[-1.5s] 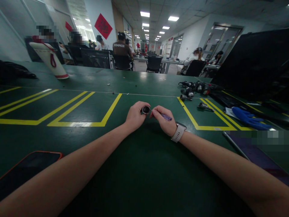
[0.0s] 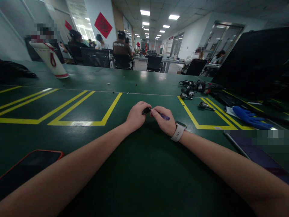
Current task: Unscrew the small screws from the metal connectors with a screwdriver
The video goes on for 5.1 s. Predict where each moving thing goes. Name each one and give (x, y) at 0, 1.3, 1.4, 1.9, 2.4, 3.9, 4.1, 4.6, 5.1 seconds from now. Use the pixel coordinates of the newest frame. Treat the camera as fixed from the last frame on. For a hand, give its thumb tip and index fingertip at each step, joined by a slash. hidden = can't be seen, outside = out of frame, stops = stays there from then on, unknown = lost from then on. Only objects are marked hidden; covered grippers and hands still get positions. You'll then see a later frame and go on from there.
purple-handled screwdriver: (163, 116) (166, 110) (166, 110) (166, 111) (165, 113) (160, 117) (163, 113) (197, 99) (193, 102)
metal elbow connector: (146, 110) (144, 109) (144, 108) (144, 107) (142, 105) (151, 111) (155, 108) hidden hidden
left hand: (144, 112)/(152, 109) (144, 111)/(150, 107) (145, 111)/(150, 107) (146, 110)/(148, 104) (146, 108)/(147, 101) (147, 117)/(155, 101) (152, 116)/(154, 99) (154, 116)/(154, 100) (154, 116)/(155, 101)
right hand: (152, 110)/(151, 118) (154, 107)/(152, 112) (154, 106)/(151, 111) (155, 107)/(152, 112) (155, 109)/(152, 115) (151, 115)/(153, 113) (157, 110)/(157, 109) (194, 99)/(194, 96) (191, 103)/(192, 100)

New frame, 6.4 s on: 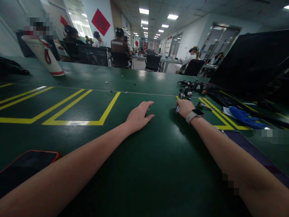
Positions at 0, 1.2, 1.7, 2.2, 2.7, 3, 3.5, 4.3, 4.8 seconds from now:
purple-handled screwdriver: (178, 108) (170, 106) (163, 114) (174, 105) (183, 97) (183, 92) (184, 91) (155, 116) (153, 117)
metal elbow connector: (182, 95) (182, 95) (182, 95) (182, 95) (182, 94) (181, 94) (181, 91) (150, 111) (149, 113)
left hand: (153, 115)/(154, 103) (154, 117)/(158, 114) (150, 113)/(153, 113) (151, 115)/(153, 116) (150, 115)/(152, 116) (151, 115)/(152, 116) (151, 114)/(153, 116) (148, 117)/(155, 104) (147, 122)/(153, 104)
right hand: (180, 106)/(177, 107) (166, 106)/(166, 105) (161, 115)/(158, 116) (175, 103)/(172, 104) (183, 97)/(183, 95) (181, 93)/(182, 90) (177, 91)/(178, 88) (151, 117)/(147, 110) (149, 120)/(145, 113)

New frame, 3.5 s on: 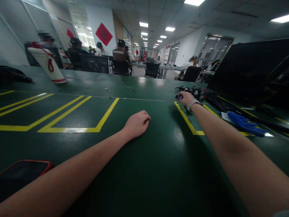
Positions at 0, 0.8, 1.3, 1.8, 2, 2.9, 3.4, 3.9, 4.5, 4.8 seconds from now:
purple-handled screwdriver: (182, 96) (152, 122) (150, 123) (167, 108) (172, 107) (149, 142) (161, 128) (161, 128) (158, 129) (162, 119)
metal elbow connector: (178, 96) (146, 119) (144, 121) (145, 121) (145, 123) (141, 130) (144, 126) (144, 124) (137, 112) (136, 113)
left hand: (148, 121)/(150, 122) (145, 123)/(152, 110) (144, 128)/(150, 111) (145, 128)/(152, 117) (145, 129)/(152, 120) (141, 136)/(147, 125) (145, 134)/(147, 123) (145, 130)/(147, 122) (142, 115)/(137, 109) (140, 116)/(140, 108)
right hand: (175, 97)/(176, 94) (148, 123)/(144, 117) (146, 126)/(142, 119) (164, 108)/(163, 107) (169, 106)/(171, 104) (146, 140)/(148, 139) (151, 129)/(156, 128) (152, 129)/(157, 127) (149, 126)/(152, 126) (153, 115)/(151, 118)

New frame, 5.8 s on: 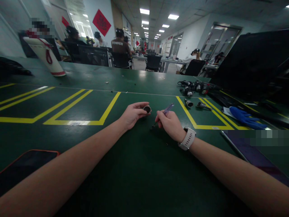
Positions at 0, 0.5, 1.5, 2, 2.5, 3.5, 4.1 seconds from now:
purple-handled screwdriver: (165, 112) (171, 114) (162, 120) (163, 119) (159, 123) (176, 146) (170, 176)
metal elbow connector: (147, 110) (146, 110) (146, 111) (145, 111) (145, 112) (133, 158) (126, 170)
left hand: (147, 113)/(149, 104) (146, 113)/(150, 104) (148, 114)/(151, 107) (147, 113)/(150, 105) (149, 114)/(151, 106) (140, 156)/(139, 141) (135, 167)/(132, 151)
right hand: (156, 112)/(156, 122) (159, 111)/(156, 116) (152, 119)/(146, 118) (153, 117)/(148, 118) (151, 121)/(145, 120) (147, 155)/(151, 176) (141, 184)/(140, 201)

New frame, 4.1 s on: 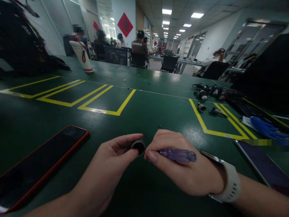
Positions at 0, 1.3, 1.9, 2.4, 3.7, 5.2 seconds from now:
purple-handled screwdriver: (172, 155) (173, 164) (165, 187) (163, 189) (166, 187) (196, 175)
metal elbow connector: (138, 148) (134, 145) (133, 147) (133, 148) (134, 149) (134, 152)
left hand: (145, 147)/(143, 136) (139, 148)/(138, 135) (140, 148)/(138, 139) (139, 148)/(138, 139) (140, 146)/(141, 139) (140, 147)/(143, 142)
right hand: (149, 155)/(147, 167) (149, 160)/(138, 163) (145, 174)/(138, 177) (144, 172)/(140, 180) (147, 171)/(137, 173) (161, 156)/(152, 167)

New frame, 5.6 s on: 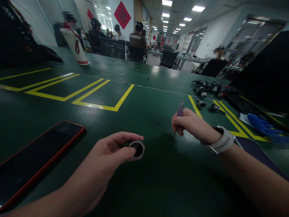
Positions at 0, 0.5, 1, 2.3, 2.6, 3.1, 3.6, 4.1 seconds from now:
purple-handled screwdriver: (179, 114) (178, 114) (188, 164) (188, 111) (180, 113) (178, 114) (173, 113) (180, 110)
metal elbow connector: (136, 150) (139, 147) (136, 146) (138, 150) (138, 150) (140, 149) (143, 154) (139, 147)
left hand: (139, 146)/(143, 140) (139, 146)/(142, 136) (143, 149)/(142, 135) (145, 150)/(143, 138) (144, 151)/(142, 139) (143, 150)/(143, 137) (147, 155)/(148, 143) (140, 147)/(142, 137)
right hand: (172, 123)/(175, 132) (171, 122)/(173, 129) (158, 161)/(153, 174) (173, 113)/(171, 121) (169, 115)/(166, 120) (169, 118)/(169, 125) (164, 113)/(164, 121) (171, 108)/(169, 117)

